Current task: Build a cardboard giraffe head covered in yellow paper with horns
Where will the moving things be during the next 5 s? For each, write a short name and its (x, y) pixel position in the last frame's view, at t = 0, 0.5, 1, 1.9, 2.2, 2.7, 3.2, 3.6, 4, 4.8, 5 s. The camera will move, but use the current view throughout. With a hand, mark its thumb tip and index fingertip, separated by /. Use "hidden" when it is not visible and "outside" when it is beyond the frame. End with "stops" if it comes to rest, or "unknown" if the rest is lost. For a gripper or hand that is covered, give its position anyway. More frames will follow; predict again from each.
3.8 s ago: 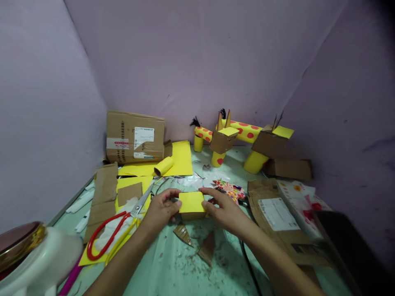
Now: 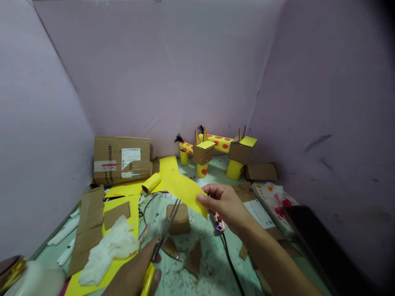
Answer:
yellow paper rectangle: (181, 188) (171, 205) (169, 207) (154, 229) (154, 229) (154, 229) (139, 231) (182, 215) (170, 287) hidden hidden
small yellow paper offcut: hidden hidden hidden (198, 204) (160, 182) (106, 193) stops
scissors with red and yellow handles: hidden (163, 253) (149, 247) (126, 239) (114, 235) (116, 236) (111, 233) stops
right hand: (196, 197)/(197, 199) (185, 212)/(187, 216) (184, 214)/(187, 219) (192, 202)/(195, 205) (147, 186)/(149, 187) (138, 206)/(135, 199) (147, 226)/(144, 224) (174, 223)/(181, 222) (174, 287)/(173, 270) (144, 263)/(147, 273) (160, 247)/(158, 266)

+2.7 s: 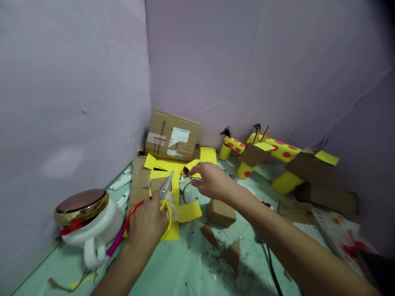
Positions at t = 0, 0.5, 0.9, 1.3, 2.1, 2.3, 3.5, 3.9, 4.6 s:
yellow paper rectangle: (189, 211) (180, 205) (241, 208) (214, 266) hidden hidden (223, 261) stops
floral patterned glue gun: (274, 224) (274, 224) (274, 224) (274, 224) (274, 224) (274, 224) (274, 224) (259, 205) (279, 199)
left hand: (162, 205)/(160, 199) (169, 197)/(167, 190) (198, 205)/(188, 215) (215, 194)/(202, 218) unknown
right hand: (189, 182)/(184, 176) (193, 203)/(188, 201) (241, 212)/(245, 214) (223, 268)/(221, 253) (223, 240)/(215, 248) (258, 234)/(242, 249) (280, 198)/(289, 208) (259, 224)/(265, 222) (272, 227)/(261, 213)

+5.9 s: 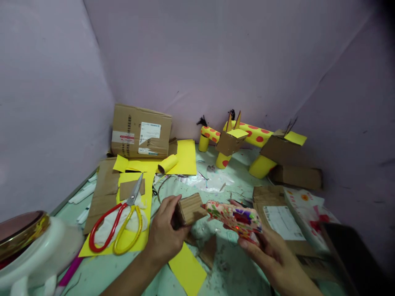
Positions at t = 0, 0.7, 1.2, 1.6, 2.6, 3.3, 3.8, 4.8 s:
floral patterned glue gun: (233, 217) (224, 230) (226, 228) (223, 234) (235, 217) (234, 223) (224, 233) (233, 224)
left hand: (184, 222)/(181, 197) (180, 226)/(185, 199) (180, 226)/(187, 200) (183, 225)/(188, 201) (182, 225)/(186, 201) (186, 221)/(182, 198) (182, 224)/(185, 199) (187, 226)/(188, 200)
right hand: (238, 237)/(229, 214) (235, 250)/(225, 214) (236, 248)/(226, 213) (235, 254)/(224, 216) (242, 234)/(234, 205) (243, 240)/(232, 211) (235, 252)/(221, 218) (241, 240)/(232, 213)

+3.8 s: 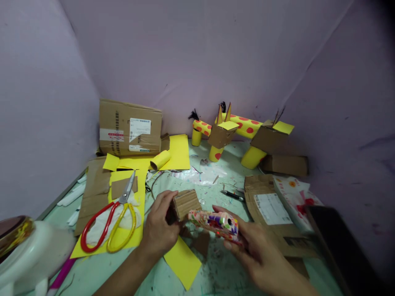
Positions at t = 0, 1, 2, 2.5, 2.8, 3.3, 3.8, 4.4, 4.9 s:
small brown cardboard box: (186, 205) (188, 208) (185, 200) (182, 197) (190, 201) (205, 205) (196, 214) (181, 203) (193, 215)
floral patterned glue gun: (215, 223) (224, 213) (227, 189) (227, 194) stops
left hand: (176, 218)/(178, 194) (181, 219)/(181, 194) (183, 213)/(173, 192) (182, 209)/(168, 190) (192, 222)/(175, 198) (196, 240)/(199, 219) (195, 230)/(188, 200) (178, 209)/(177, 206) (193, 232)/(187, 203)
right hand: (226, 240)/(212, 209) (232, 228)/(223, 204) (227, 197)/(222, 195) (223, 218)/(233, 192) (200, 238)/(206, 200) (208, 218)/(214, 194) (204, 229)/(200, 198) (216, 210)/(210, 195) (204, 230)/(207, 196)

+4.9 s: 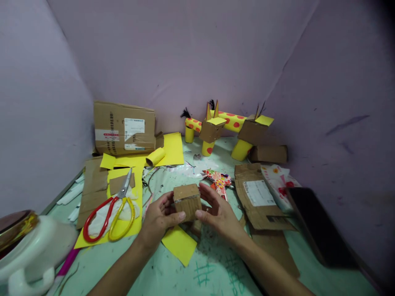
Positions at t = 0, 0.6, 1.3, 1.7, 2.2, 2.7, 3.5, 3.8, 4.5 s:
small brown cardboard box: (187, 201) (195, 192) (186, 199) (190, 203) (167, 186) (178, 192) (187, 200) stops
yellow paper rectangle: (180, 244) (180, 244) (180, 244) (180, 244) (183, 244) (193, 233) (186, 180) (187, 182) (186, 187)
left hand: (186, 214)/(181, 192) (195, 221)/(185, 193) (185, 215)/(185, 192) (189, 217)/(184, 191) (170, 198)/(160, 180) (179, 205)/(169, 185) (177, 182)/(177, 194) (179, 184)/(174, 195) (178, 189)/(175, 199)
right hand: (196, 212)/(199, 184) (194, 212)/(212, 180) (203, 207)/(209, 181) (194, 221)/(204, 180) (191, 261)/(195, 240) (204, 232)/(206, 234) (197, 174)/(200, 177) (196, 176)/(201, 182) (199, 180)/(203, 185)

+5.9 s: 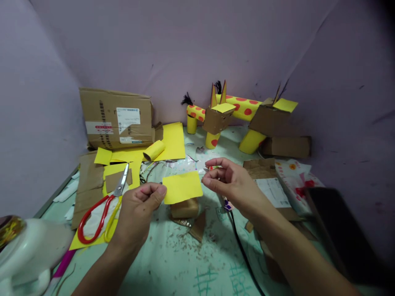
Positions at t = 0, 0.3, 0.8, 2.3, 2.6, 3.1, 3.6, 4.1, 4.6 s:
yellow paper rectangle: (182, 187) (185, 190) (187, 195) (186, 198) (185, 197) (184, 198) (186, 198) stops
left hand: (169, 189)/(165, 196) (173, 190)/(170, 196) (175, 193)/(170, 202) (174, 194)/(162, 209) (161, 178)/(169, 189) (171, 183)/(173, 197) (182, 195)/(176, 193) (175, 187)/(177, 195) (169, 191)/(168, 194)
right hand: (203, 180)/(207, 166) (202, 180)/(207, 169) (204, 191)/(209, 178) (205, 194)/(207, 183) (204, 192)/(207, 182) (202, 194)/(206, 183) (201, 192)/(204, 182) (188, 221)/(184, 175) (189, 225)/(189, 172)

